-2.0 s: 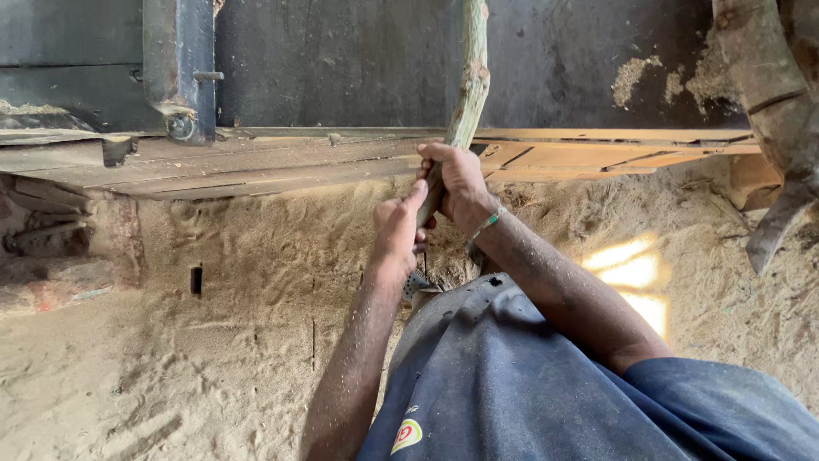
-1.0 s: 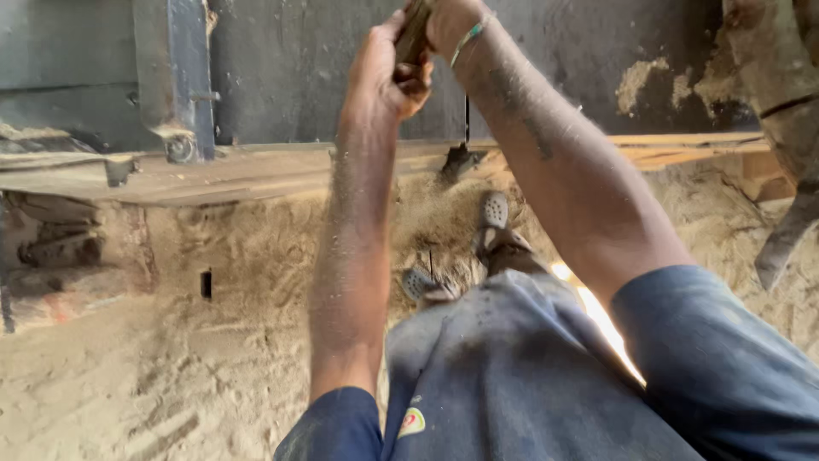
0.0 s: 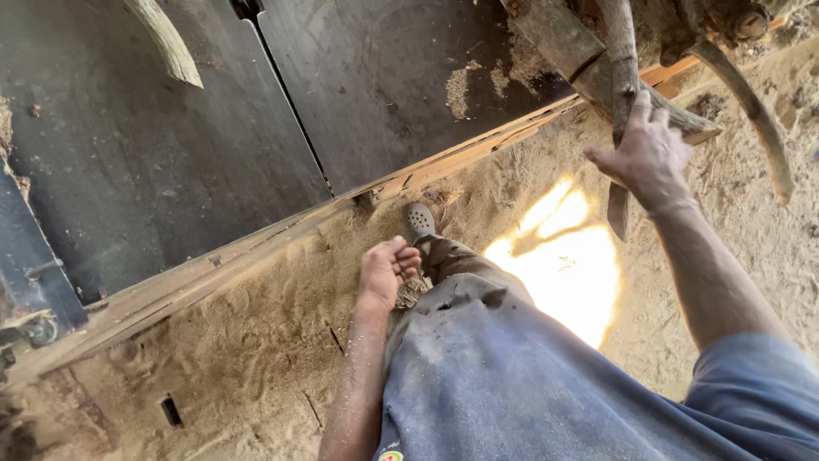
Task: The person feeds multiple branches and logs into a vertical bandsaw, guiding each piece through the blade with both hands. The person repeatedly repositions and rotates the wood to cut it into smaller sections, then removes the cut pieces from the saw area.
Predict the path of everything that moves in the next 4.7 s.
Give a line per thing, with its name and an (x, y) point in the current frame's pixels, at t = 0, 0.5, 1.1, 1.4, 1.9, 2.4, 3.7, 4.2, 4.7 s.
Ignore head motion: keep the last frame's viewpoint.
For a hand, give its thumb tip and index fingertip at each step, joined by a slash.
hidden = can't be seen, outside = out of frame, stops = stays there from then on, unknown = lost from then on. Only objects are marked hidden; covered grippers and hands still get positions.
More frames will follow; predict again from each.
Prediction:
crooked forked grey branch: (623, 83) (637, 149) (663, 278) (550, 215) (333, 175) (284, 236) (291, 181) (290, 182) (323, 121)
left hand: (398, 238)/(408, 246) (488, 257)/(493, 250) (722, 256)/(694, 267) (590, 220)/(595, 220) (378, 189)/(377, 203) (349, 302)/(348, 312) (380, 237)/(381, 244) (366, 225)/(374, 218) (394, 181)/(370, 167)
right hand: (596, 156)/(656, 93) (688, 248)/(708, 197) outside/(651, 429) (558, 402)/(569, 368) (394, 309)/(388, 300) (358, 404)/(367, 403) (408, 329)/(416, 331) (391, 295)/(388, 296) (392, 192)/(390, 192)

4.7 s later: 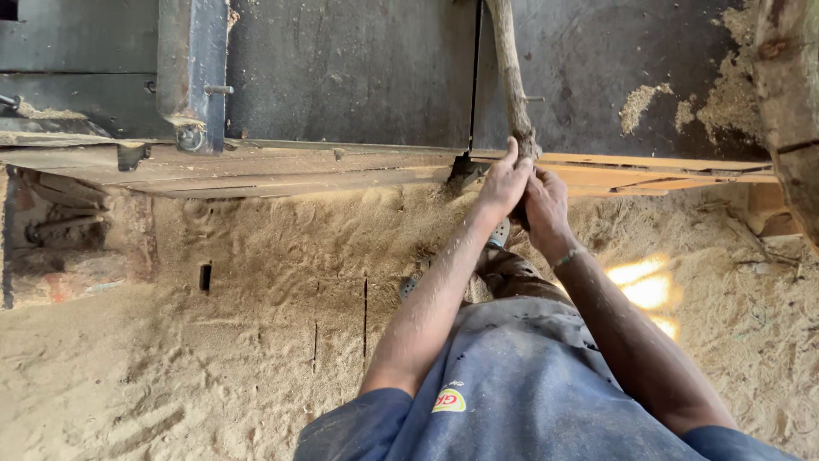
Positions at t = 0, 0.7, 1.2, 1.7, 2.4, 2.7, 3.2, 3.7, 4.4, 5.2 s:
crooked forked grey branch: (509, 70) (525, 53) outside hidden hidden hidden hidden hidden hidden hidden
straight pale branch with a side stub: hidden hidden hidden hidden (818, 43) (576, 120) (489, 152) (485, 119) (482, 42) (492, 76)
left hand: (527, 158)/(508, 138) (530, 158)/(520, 148) (539, 130)/(543, 150) (507, 230)/(505, 236) (546, 214)/(544, 223) (545, 216)/(551, 228) (515, 251)/(508, 255) (509, 212)/(508, 220) (498, 85)/(487, 101) (498, 147)/(471, 122)
right hand: (525, 164)/(520, 165) (521, 175)/(515, 182) (732, 73)/(749, 55) unknown

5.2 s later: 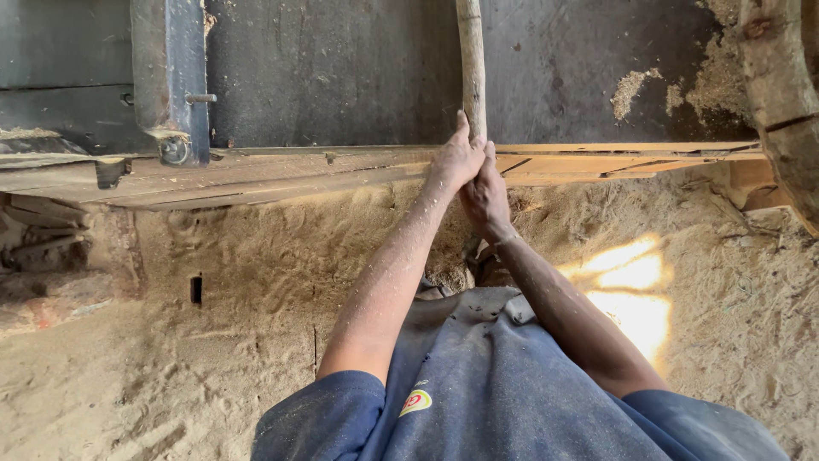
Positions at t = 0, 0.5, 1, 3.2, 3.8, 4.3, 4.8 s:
straight pale branch with a side stub: (472, 64) (476, 56) (472, 25) hidden hidden hidden hidden
thick log with a knobby end: hidden hidden hidden outside outside outside (525, 137)
left hand: (482, 135)/(454, 111) (469, 129)/(458, 119) (476, 105)/(470, 101) outside/(746, 10) outside outside (398, 216)/(440, 204)
right hand: (464, 165)/(492, 140) (468, 131)/(496, 104) (456, 70)/(484, 53) outside outside unknown

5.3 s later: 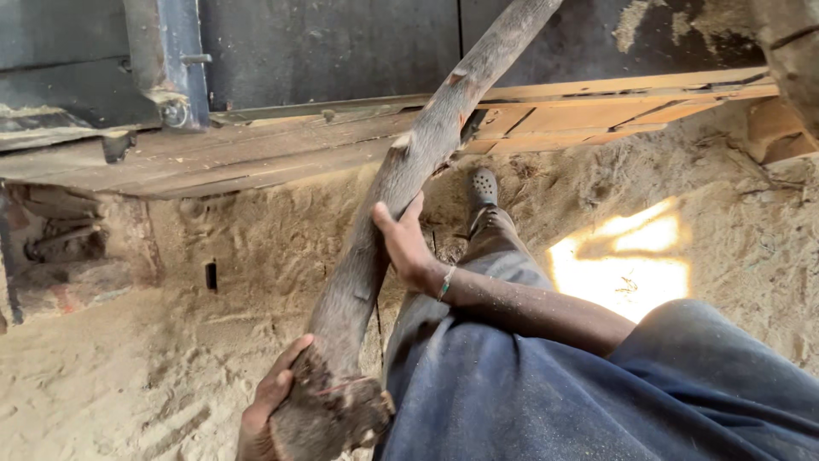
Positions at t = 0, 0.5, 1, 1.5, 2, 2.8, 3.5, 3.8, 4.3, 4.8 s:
thick log with a knobby end: (403, 173) (379, 123) (383, 91) (382, 46) (417, 100) (463, 147) (462, 110) (466, 95) (465, 66) (461, 47)
left hand: (283, 368)/(307, 343) (309, 256)/(333, 230) (332, 170)/(351, 158) (332, 92)/(372, 83) (376, 175)/(431, 161) (451, 249)/(475, 255) (441, 198)/(471, 202) (439, 164)/(474, 167) (435, 94)/(473, 105) (429, 38)/(468, 56)
right hand: (376, 200)/(418, 181) (371, 108)/(410, 97) (380, 64)/(404, 54) outside (407, 187)/(419, 133) (502, 239)/(502, 241) (500, 186)/(495, 190) (500, 147)/(494, 154) (498, 77)/(493, 84) (491, 18)/(487, 28)

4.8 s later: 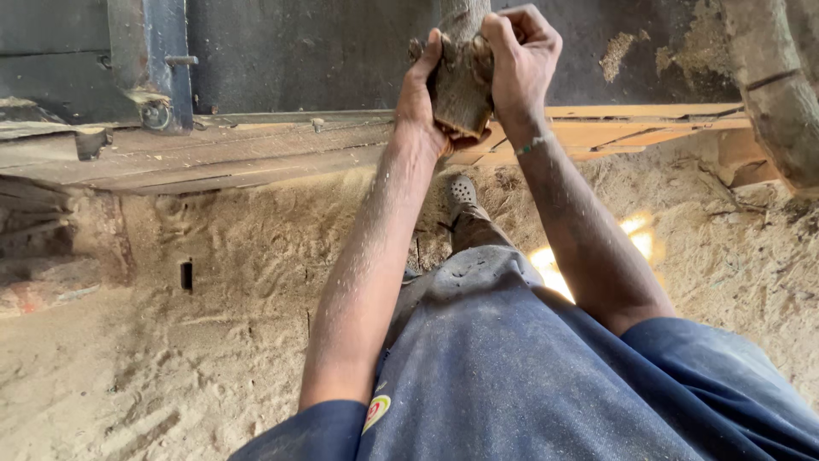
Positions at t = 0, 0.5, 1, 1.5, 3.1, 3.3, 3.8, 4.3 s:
thick log with a knobby end: (463, 51) (458, 56) (473, 30) outside hidden hidden hidden hidden
knotty brown branch with a forked end: hidden hidden hidden hidden (523, 79) (472, 120) (451, 52) (456, 13)
left hand: (433, 40)/(470, 61) (426, 86)/(432, 98) (446, 47)/(447, 57) (433, 5)/(446, 17) (476, 182)/(474, 166) (460, 235)/(460, 236) (417, 146)/(446, 150) (422, 107)/(430, 105)
right hand: (495, 24)/(491, 34) (486, 71)/(485, 78) (508, 31)/(502, 43) outside (545, 175)/(513, 158) (460, 232)/(474, 208) (431, 132)/(470, 125) (422, 91)/(475, 92)

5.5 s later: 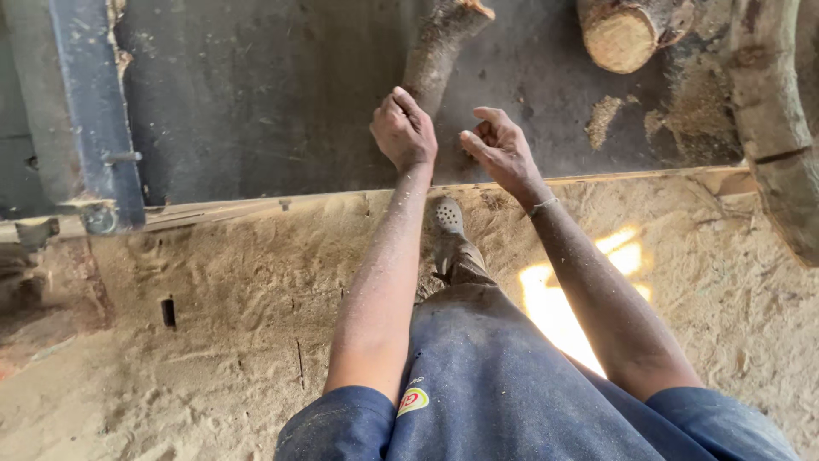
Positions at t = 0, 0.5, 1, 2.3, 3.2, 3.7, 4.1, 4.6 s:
knotty brown branch with a forked end: (438, 45) (391, 25) hidden hidden hidden hidden hidden hidden
thick curved log: (627, 28) (601, 23) (616, 48) (420, 176) (421, 107) (431, 97) (440, 68) (438, 20)
left hand: (399, 86)/(410, 104) (350, 41)/(360, 55) (411, 152)/(412, 154) (449, 255)/(465, 267) (445, 158)/(428, 182) (480, 182)/(430, 145) (475, 131)/(423, 97) (449, 69)/(411, 53)
right hand: (465, 134)/(475, 109) (547, 49)/(565, 21) (553, 65)/outside (470, 312)/(517, 250) (467, 155)/(506, 111) (497, 136)/(525, 105) (490, 79)/(505, 64) outside

